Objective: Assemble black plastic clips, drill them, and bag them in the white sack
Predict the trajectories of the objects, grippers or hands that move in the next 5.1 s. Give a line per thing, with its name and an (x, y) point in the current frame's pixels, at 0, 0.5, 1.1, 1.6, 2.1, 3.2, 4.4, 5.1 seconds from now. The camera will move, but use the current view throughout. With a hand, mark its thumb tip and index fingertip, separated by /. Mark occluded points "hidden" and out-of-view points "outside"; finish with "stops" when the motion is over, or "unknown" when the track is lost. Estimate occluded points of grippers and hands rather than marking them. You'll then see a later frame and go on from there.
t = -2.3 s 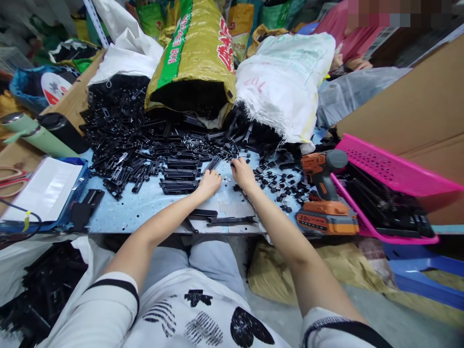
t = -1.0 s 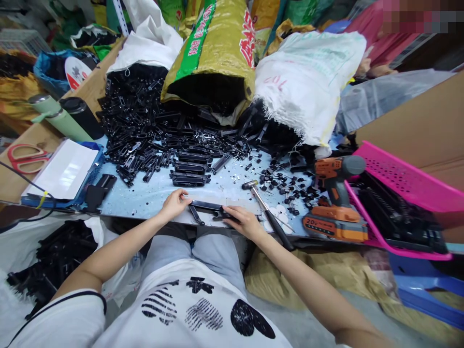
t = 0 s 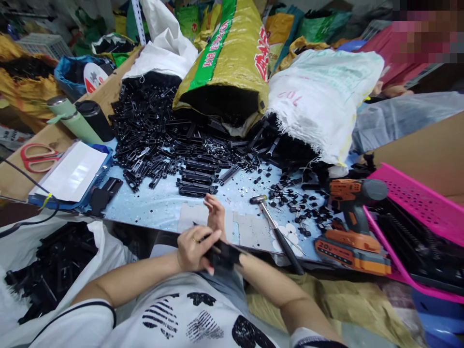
flat black plastic clip body: (223, 255) (199, 200) (193, 202) stops
flat black plastic clip body: hidden hidden (219, 157) (225, 229) hidden (217, 219) (210, 211) (209, 219)
flat black plastic clip body: hidden hidden (229, 159) (237, 214) (233, 200) stops
small black plastic lever: hidden hidden hidden (199, 214) (200, 207) (209, 216) hidden hidden
left hand: (209, 267)/(218, 232) (206, 205)/(205, 191) (169, 152)/(172, 153) (200, 216)/(197, 210) (201, 211)/(199, 210) (210, 219)/(214, 206) (205, 214)/(211, 208) (205, 222)/(211, 214)

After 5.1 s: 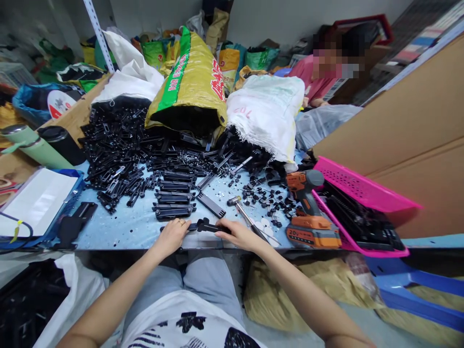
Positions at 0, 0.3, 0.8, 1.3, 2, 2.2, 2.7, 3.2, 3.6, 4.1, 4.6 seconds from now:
flat black plastic clip body: (190, 227) (178, 229) (179, 229) (177, 232) (197, 225) (197, 225) (197, 225) (190, 227) (188, 228) (201, 233) (198, 231)
narrow black plastic strip: (215, 228) (210, 239) (206, 238) (201, 235) (209, 239) (209, 240) (215, 236) (215, 236) (215, 236) (219, 235) (215, 229)
left hand: (187, 231)/(192, 222) (192, 230)/(195, 225) (201, 241)/(196, 224) (198, 241)/(193, 228) (224, 178)/(228, 177) (228, 177)/(229, 175) (190, 200)/(189, 194) (173, 224)/(175, 214) (172, 225)/(176, 219) (201, 245)/(203, 224) (200, 240)/(200, 225)
right hand: (217, 233)/(216, 229) (211, 246)/(212, 238) (205, 241)/(210, 236) (204, 238)/(209, 234) (213, 239)/(216, 234) (217, 237)/(217, 228) (237, 180)/(237, 177) (210, 223)/(209, 222) (206, 227)/(202, 227) (208, 239)/(205, 224) (212, 236)/(217, 223)

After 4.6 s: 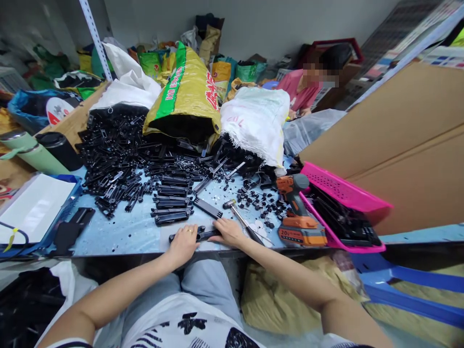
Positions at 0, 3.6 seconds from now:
orange and grey cordless drill: (296, 205) (168, 181)
left hand: (198, 242)/(198, 228) (191, 220)/(181, 204)
right hand: (209, 239)/(214, 226) (164, 195)/(164, 193)

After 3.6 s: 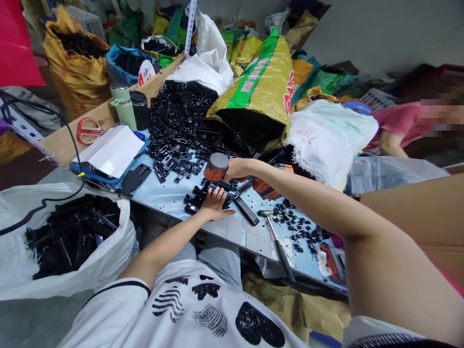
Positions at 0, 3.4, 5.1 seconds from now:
orange and grey cordless drill: (231, 170) (259, 204) hidden
left hand: (236, 212)/(227, 194) (216, 219)/(217, 199) (224, 217)/(223, 213)
right hand: (228, 182)/(226, 179) (253, 216)/(252, 212) unknown

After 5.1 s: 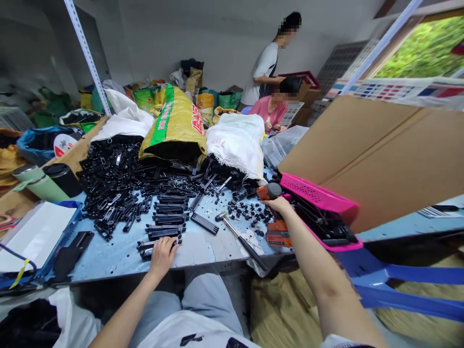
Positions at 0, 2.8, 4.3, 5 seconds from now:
white woven sack of clips: (40, 323) outside outside outside
flat black plastic clip body: (204, 223) (204, 223) (198, 220) (195, 232)
left hand: (178, 244)/(177, 241) outside (132, 186)/(126, 186) (178, 244)/(170, 240)

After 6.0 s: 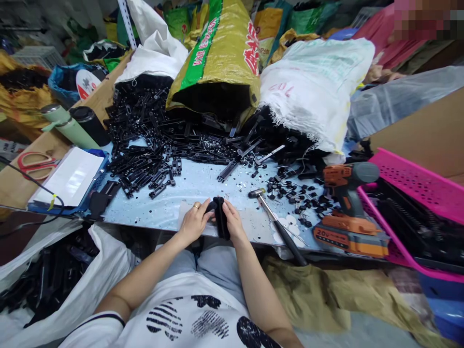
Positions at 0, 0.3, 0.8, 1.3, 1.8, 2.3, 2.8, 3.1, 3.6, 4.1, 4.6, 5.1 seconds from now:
flat black plastic clip body: (221, 217) (218, 210) (222, 204) (227, 212) (227, 212) (217, 207) (215, 209) (213, 214) (203, 213) (200, 213) (196, 215) (216, 215)
left hand: (208, 211)/(210, 201) (206, 211)/(206, 198) (205, 206)/(211, 192) (213, 203)/(218, 193) (212, 207)/(217, 197) (209, 205)/(212, 190) (202, 201)/(209, 193) (197, 206)/(200, 194) (200, 213)/(206, 208) (218, 221)/(217, 209) (218, 228)/(213, 213) (252, 177)/(258, 173)
right hand: (222, 204)/(217, 198) (212, 212)/(209, 198) (213, 211)/(211, 193) (230, 195)/(222, 186) (221, 200)/(216, 187) (216, 204)/(213, 186) (209, 206)/(207, 190) (215, 187)/(209, 186) (247, 153)/(243, 151) (225, 230)/(232, 226) (223, 223)/(229, 220) (232, 227)/(233, 220)

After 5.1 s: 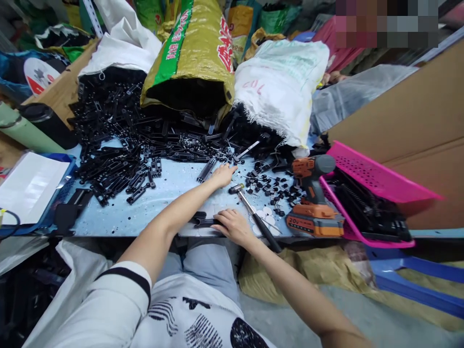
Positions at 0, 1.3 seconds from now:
narrow black plastic strip: (210, 222) (224, 222)
left hand: (230, 173)/(237, 168) (194, 195)/(193, 192)
right hand: (214, 224)/(214, 217) (408, 164)/(411, 164)

